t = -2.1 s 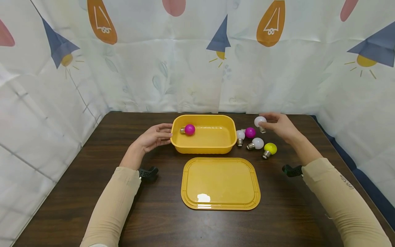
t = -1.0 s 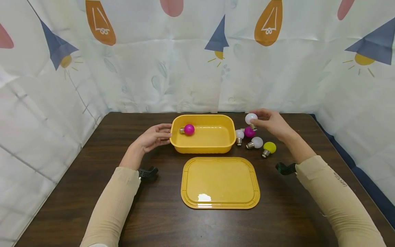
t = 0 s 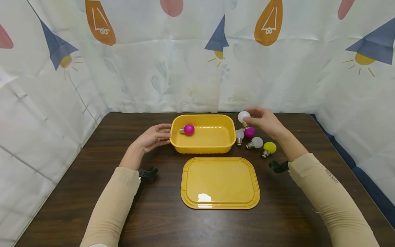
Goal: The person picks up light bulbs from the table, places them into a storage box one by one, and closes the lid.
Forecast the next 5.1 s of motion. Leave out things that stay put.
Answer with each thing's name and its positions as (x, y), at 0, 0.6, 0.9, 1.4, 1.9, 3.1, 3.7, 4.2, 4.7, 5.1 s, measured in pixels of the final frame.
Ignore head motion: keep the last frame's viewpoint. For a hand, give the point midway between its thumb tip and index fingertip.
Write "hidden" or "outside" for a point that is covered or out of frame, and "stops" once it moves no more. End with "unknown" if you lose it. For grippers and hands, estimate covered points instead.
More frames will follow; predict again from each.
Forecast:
white light bulb: (244, 118) (240, 118) (238, 118) (235, 119) (230, 121) (220, 124) (216, 125) (213, 126) (210, 127) (206, 129)
right hand: (239, 115) (235, 115) (234, 115) (229, 117) (225, 119) (213, 123) (210, 123) (206, 124) (202, 125) (199, 127)

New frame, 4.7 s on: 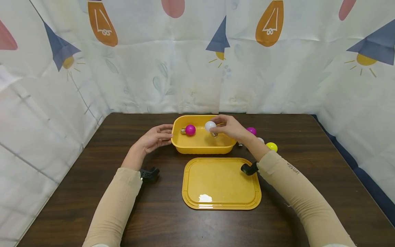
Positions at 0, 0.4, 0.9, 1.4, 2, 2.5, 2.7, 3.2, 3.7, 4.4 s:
white light bulb: (211, 128) (207, 129) (202, 131) (199, 133) (194, 135) (191, 136) (190, 136) (189, 137) (188, 138) (186, 140)
right hand: (204, 126) (200, 127) (195, 130) (192, 132) (187, 134) (183, 135) (182, 136) (181, 136) (179, 137) (176, 139)

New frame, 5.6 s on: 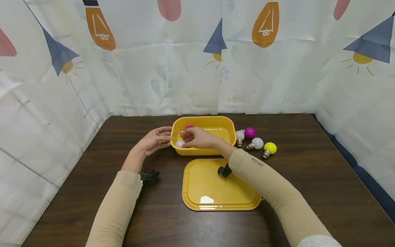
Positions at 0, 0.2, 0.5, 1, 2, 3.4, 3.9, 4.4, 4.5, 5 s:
right hand: (174, 143) (175, 143) (177, 143) (181, 143) (188, 140) (205, 134) (212, 133) (221, 131) (222, 131) (230, 128)

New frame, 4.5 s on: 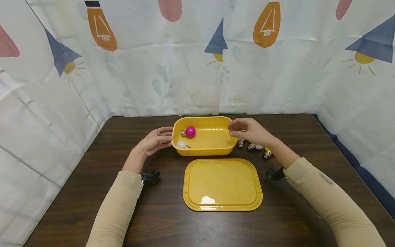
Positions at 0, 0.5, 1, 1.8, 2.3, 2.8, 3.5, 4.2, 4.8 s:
right hand: (223, 131) (231, 128) (237, 126) (245, 125) (247, 125) (248, 125) (250, 125) (249, 125) (247, 127)

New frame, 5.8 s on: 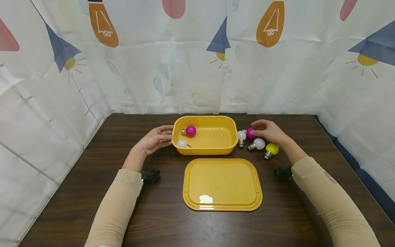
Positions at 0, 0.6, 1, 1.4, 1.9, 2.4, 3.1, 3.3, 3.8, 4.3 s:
magenta light bulb: (251, 133) (250, 133) (251, 133) (251, 133) (251, 131) (251, 129) (250, 128) (250, 127) stops

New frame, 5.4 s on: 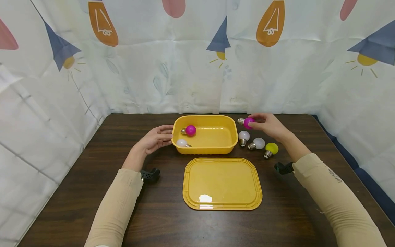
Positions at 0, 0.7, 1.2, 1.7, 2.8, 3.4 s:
magenta light bulb: (248, 123) (245, 122) (243, 123) (241, 123) (235, 125) (233, 125)
right hand: (244, 121) (242, 121) (239, 121) (237, 122) (232, 124) (228, 124)

